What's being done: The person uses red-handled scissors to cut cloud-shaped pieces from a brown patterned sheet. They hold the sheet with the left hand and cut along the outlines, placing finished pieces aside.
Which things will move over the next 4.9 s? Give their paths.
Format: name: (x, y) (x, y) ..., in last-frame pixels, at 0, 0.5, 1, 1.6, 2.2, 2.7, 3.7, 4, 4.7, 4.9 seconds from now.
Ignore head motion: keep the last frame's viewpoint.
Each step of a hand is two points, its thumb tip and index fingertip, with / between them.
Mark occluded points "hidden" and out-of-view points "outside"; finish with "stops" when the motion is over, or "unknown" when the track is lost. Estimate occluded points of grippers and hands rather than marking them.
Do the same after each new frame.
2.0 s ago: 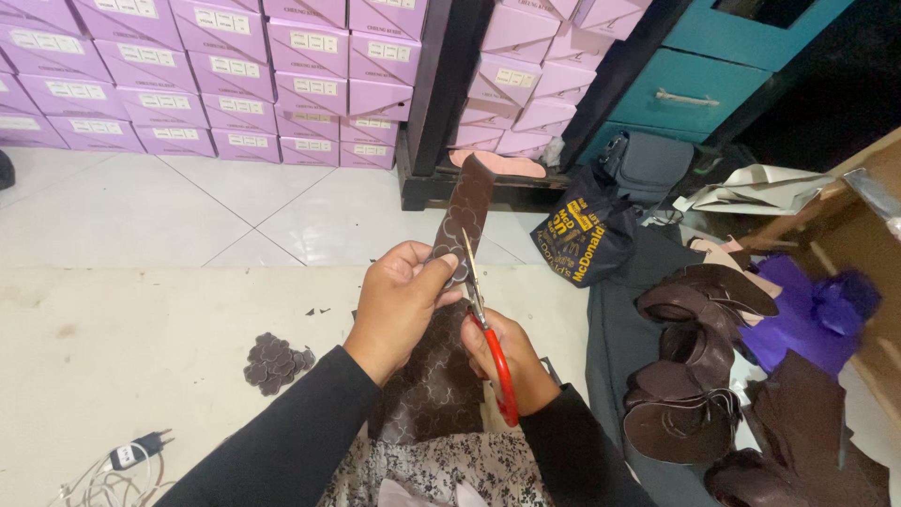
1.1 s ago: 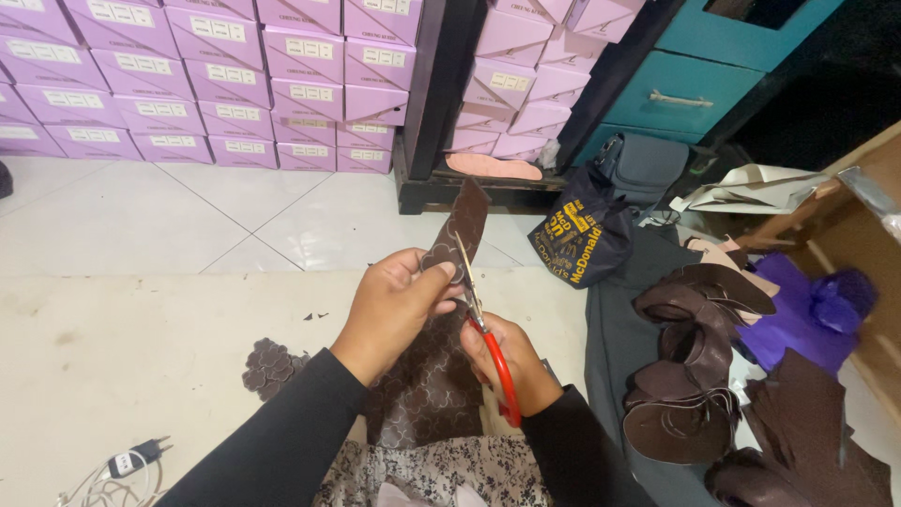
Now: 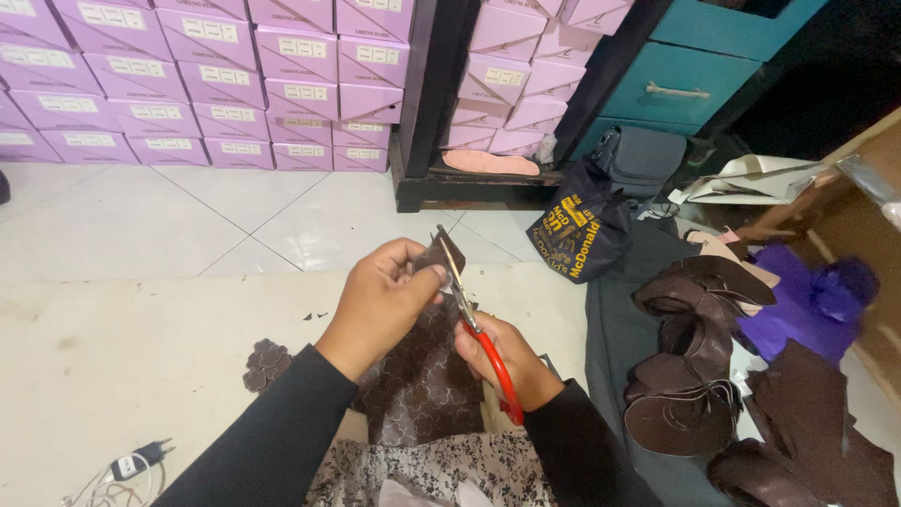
brown flower-patterned strip: (441, 259) (463, 237) (465, 239) (461, 221) (446, 224) (442, 224) (454, 224) (452, 233) (460, 244) (455, 251)
left hand: (441, 273)/(442, 275) (454, 281)/(454, 268) (457, 284)/(457, 285) (461, 280)/(464, 276) (458, 276)/(460, 279) (454, 275)/(454, 278) (442, 265)/(448, 275) (441, 274)/(440, 283) (440, 279)/(438, 287) (434, 283)/(430, 292)
right hand: (459, 335)/(459, 349) (462, 338)/(469, 344) (479, 337)/(473, 352) (475, 328)/(468, 344) (465, 322)/(452, 328) (461, 322)/(454, 335) (461, 327)/(467, 351) (464, 328)/(470, 349) (462, 334)/(473, 355) (462, 338)/(475, 359)

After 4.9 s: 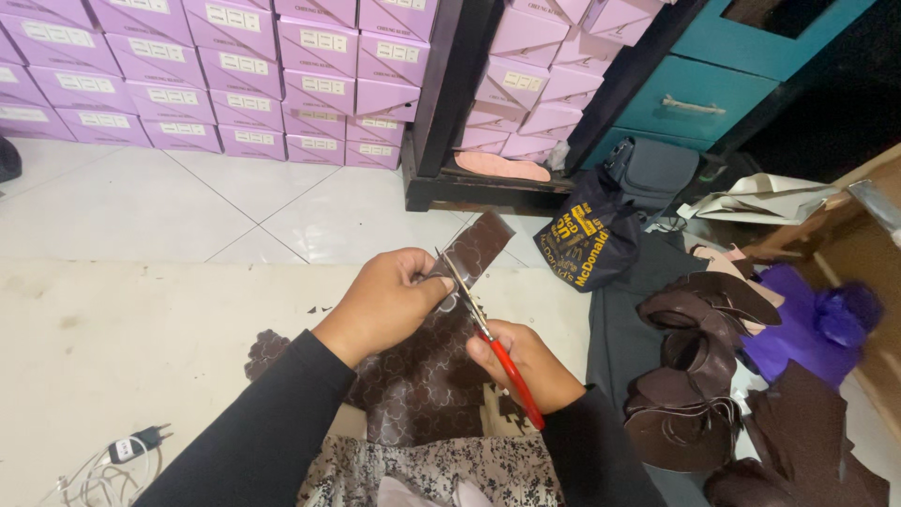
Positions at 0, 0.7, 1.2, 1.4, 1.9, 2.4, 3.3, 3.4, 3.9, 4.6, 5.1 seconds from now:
brown flower-patterned strip: (469, 253) (489, 254) (494, 248) (498, 250) (490, 258) (497, 269) (511, 272) (514, 272) (524, 287) (519, 307) (518, 311)
left hand: (446, 284)/(441, 293) (464, 266)/(465, 272) (469, 268)/(469, 271) (467, 268)/(467, 272) (456, 266)/(461, 267) (452, 273)/(448, 281) (458, 261)/(464, 271) (458, 261)/(468, 268) (464, 266)/(460, 282) (455, 271)/(456, 279) (456, 271)/(457, 281)
right hand: (471, 341)/(482, 364) (469, 323)/(459, 338) (476, 319)/(462, 334) (474, 320)/(465, 336) (469, 328)/(471, 350) (469, 335)/(462, 353) (474, 325)/(468, 348) (473, 327)/(466, 350) (480, 328)/(465, 351) (475, 331)/(473, 354) (479, 330)/(480, 357)

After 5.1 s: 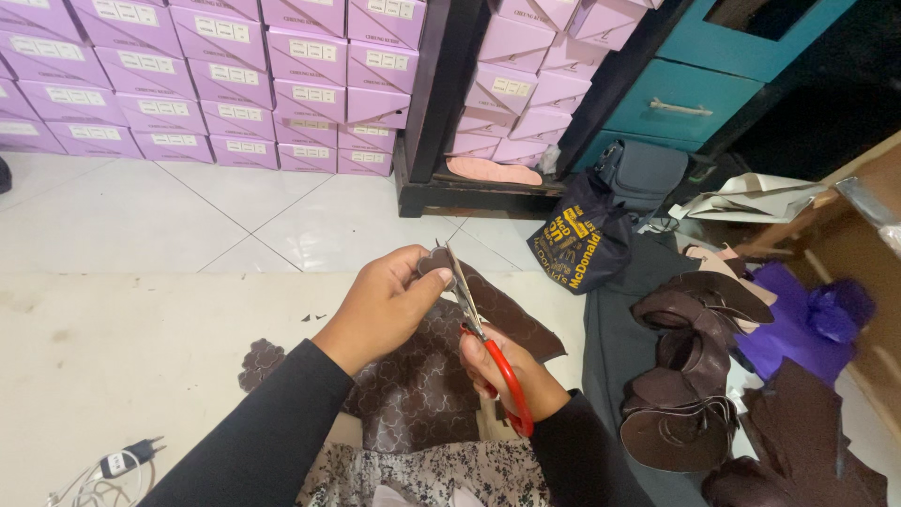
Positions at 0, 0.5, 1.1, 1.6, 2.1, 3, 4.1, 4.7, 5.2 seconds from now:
brown flower-patterned strip: (508, 314) (505, 305) (501, 304) (505, 311) (506, 285) (514, 275) (502, 252) (485, 253) (468, 246)
left hand: (445, 276)/(447, 286) (452, 285)/(457, 289) (448, 282)/(459, 286) (453, 287)/(461, 293) (455, 279)/(454, 274) (456, 288)/(448, 286) (466, 281)/(460, 279) (459, 277)/(462, 282) (448, 276)/(452, 286)
right hand: (470, 334)/(472, 361) (472, 334)/(462, 355) (469, 332)/(468, 358) (466, 339)/(464, 352) (476, 339)/(459, 355) (473, 338)/(461, 353) (476, 324)/(461, 334) (475, 329)/(477, 355) (471, 334)/(473, 360)

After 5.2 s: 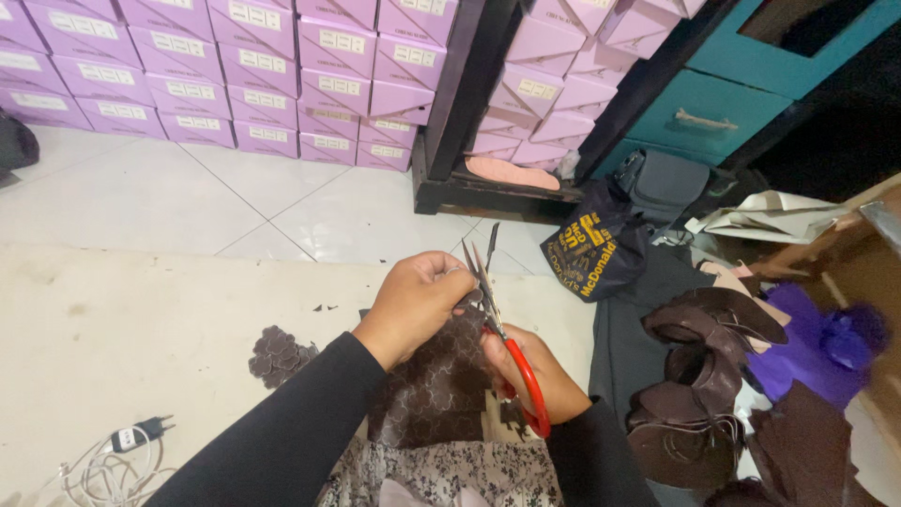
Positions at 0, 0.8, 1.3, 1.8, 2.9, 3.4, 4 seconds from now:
red-handled scissors: (504, 337) (500, 336) (500, 332) (492, 336) (488, 341) (485, 341) (485, 331)
brown flower-patterned strip: (491, 246) (509, 247) (508, 253) (499, 257) (471, 262) hidden hidden
left hand: (470, 275)/(472, 285) (480, 290)/(480, 280) (482, 273)/(484, 282) (467, 275)/(473, 286) (457, 278)/(458, 284) (453, 279)/(455, 274) (443, 270)/(447, 266)
right hand: (489, 335)/(488, 362) (487, 332)/(476, 354) (489, 331)/(477, 355) (482, 332)/(478, 365) (472, 336)/(479, 373) (470, 334)/(475, 371) (475, 327)/(480, 369)

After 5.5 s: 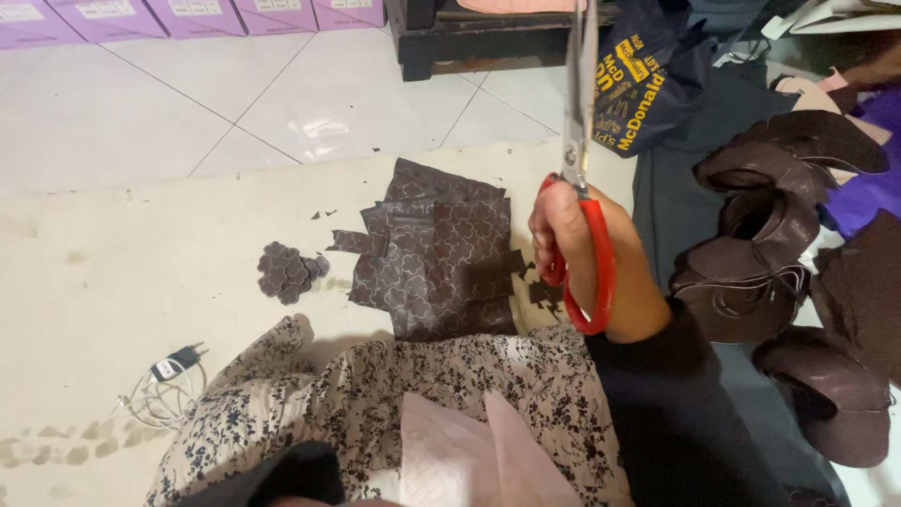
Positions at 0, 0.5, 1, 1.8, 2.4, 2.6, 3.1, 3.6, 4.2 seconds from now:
red-handled scissors: (580, 194) (546, 203) (535, 210) (535, 214) (531, 213) (528, 215) (551, 206) (608, 195) (609, 214)
brown flower-patterned strip: (358, 242) (358, 242) (358, 242) (358, 242) (358, 242) (358, 242) (358, 242) (358, 242) (362, 202)
right hand: (557, 187)/(546, 238) (516, 204)/(518, 243) (511, 210)/(518, 251) (503, 217)/(515, 253) (498, 218)/(526, 254) (500, 222)/(525, 255) (522, 212)/(525, 242) (578, 197)/(570, 245) (573, 213)/(578, 238)

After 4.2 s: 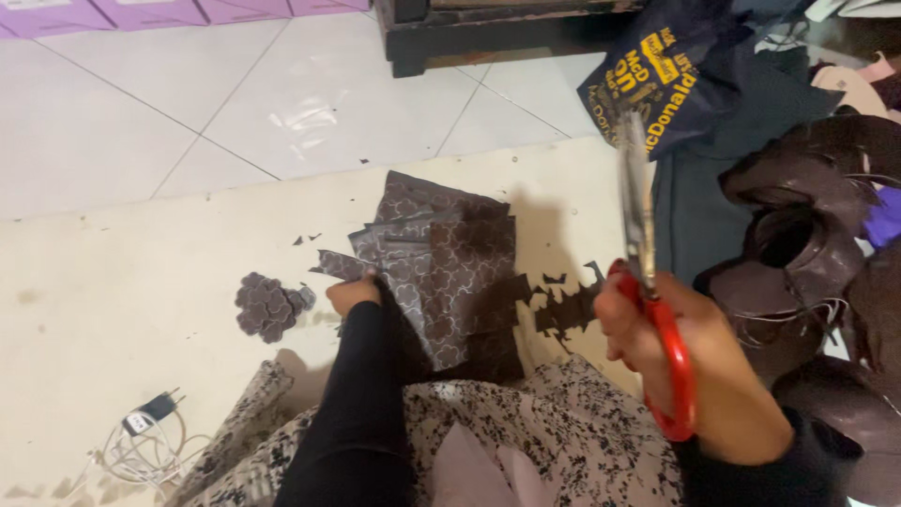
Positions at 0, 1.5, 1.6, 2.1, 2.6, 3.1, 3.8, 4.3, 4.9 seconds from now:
red-handled scissors: (648, 293) (571, 255) (551, 252) (506, 288) (503, 294) (510, 300) (520, 308) stops
left hand: (374, 256)/(337, 279) (475, 238)/(483, 230) (463, 248)/(470, 230) (447, 220)/(472, 222) (452, 230)/(474, 235) (458, 238)/(482, 241) (443, 240)/(466, 248) (437, 241)/(459, 252) (445, 255)/(459, 265)
right hand: (604, 294)/(607, 312) (494, 283)/(508, 286) (481, 288)/(499, 292) (463, 311)/(472, 319) (472, 307)/(477, 324) (491, 300)/(489, 337) (492, 315)/(512, 344) stops

